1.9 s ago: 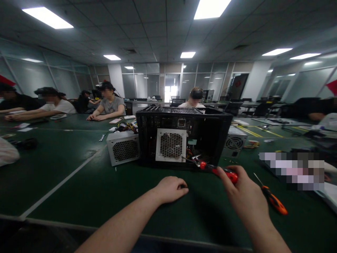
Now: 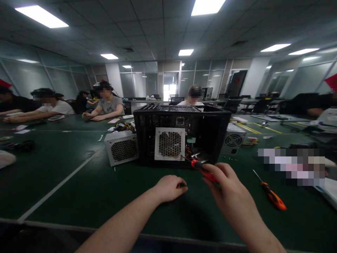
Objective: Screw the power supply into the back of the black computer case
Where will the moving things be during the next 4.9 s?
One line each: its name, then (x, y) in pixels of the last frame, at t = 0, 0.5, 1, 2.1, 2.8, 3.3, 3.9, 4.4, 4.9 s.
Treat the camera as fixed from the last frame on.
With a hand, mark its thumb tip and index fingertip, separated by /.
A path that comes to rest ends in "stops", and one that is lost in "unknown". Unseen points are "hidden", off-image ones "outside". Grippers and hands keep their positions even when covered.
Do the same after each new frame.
red and black screwdriver: (201, 168) (203, 169) (202, 167) (210, 169) (208, 168) (204, 157) (205, 162) (206, 163) (205, 165)
left hand: (188, 189)/(187, 187) (188, 190)/(187, 187) (188, 164)/(200, 181) (201, 162)/(209, 171) (196, 160)/(210, 177) (212, 209)/(218, 221) (209, 219)/(212, 194) stops
right hand: (207, 176)/(202, 168) (206, 171)/(211, 164) (208, 172)/(204, 165) unknown

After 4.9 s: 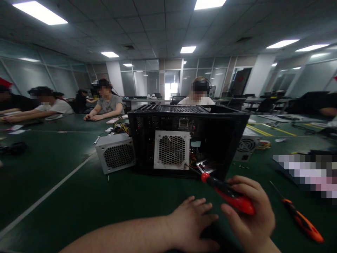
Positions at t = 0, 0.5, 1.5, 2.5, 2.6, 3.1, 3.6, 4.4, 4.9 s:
right hand: (220, 196)/(231, 186) (221, 187)/(244, 182) (225, 192)/(237, 182) (222, 191)/(226, 190) (223, 193)/(228, 193) (229, 194)/(238, 185) (223, 189)/(226, 184) (227, 193)/(234, 179) (220, 190)/(230, 184)

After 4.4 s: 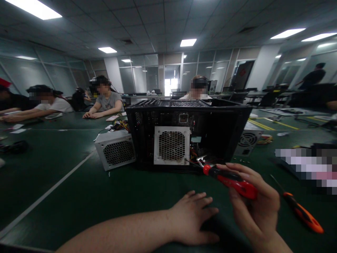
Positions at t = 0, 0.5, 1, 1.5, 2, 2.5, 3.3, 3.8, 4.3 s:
right hand: (228, 187)/(235, 174) (221, 185)/(231, 179) (229, 192)/(236, 174) (223, 189)/(231, 177) (222, 183)/(233, 179) (231, 189)/(239, 181) (224, 187)/(228, 178) (234, 193)/(240, 177) (236, 194)/(234, 178)

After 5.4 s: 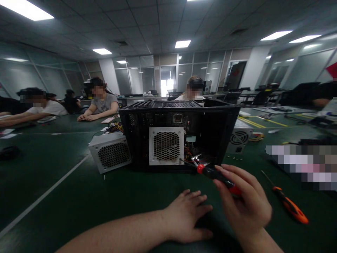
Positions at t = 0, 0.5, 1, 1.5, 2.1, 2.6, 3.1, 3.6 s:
right hand: (216, 180)/(221, 172) (221, 189)/(219, 177) (216, 188)/(215, 180) (214, 179)/(225, 178) (222, 185)/(228, 181) (218, 185)/(219, 173) (217, 189)/(216, 180) (222, 191)/(215, 175)

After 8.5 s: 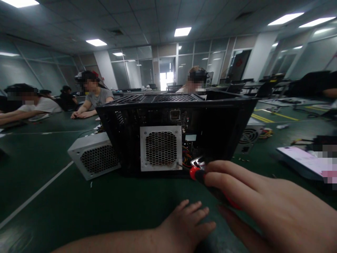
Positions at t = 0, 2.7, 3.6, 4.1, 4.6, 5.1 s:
red and black screwdriver: (206, 179) (199, 182) (206, 174) (210, 169) (200, 179) (203, 183)
right hand: (226, 196)/(203, 184) (215, 210)/(198, 200) unknown

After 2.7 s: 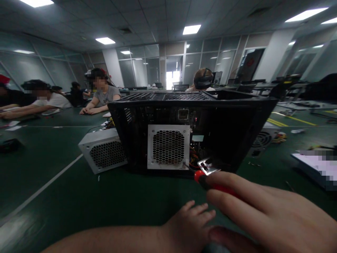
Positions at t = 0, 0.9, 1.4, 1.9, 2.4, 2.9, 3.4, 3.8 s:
red and black screwdriver: (211, 183) (219, 176) (224, 172) (212, 181) (214, 185) (217, 181) (220, 176) (222, 173)

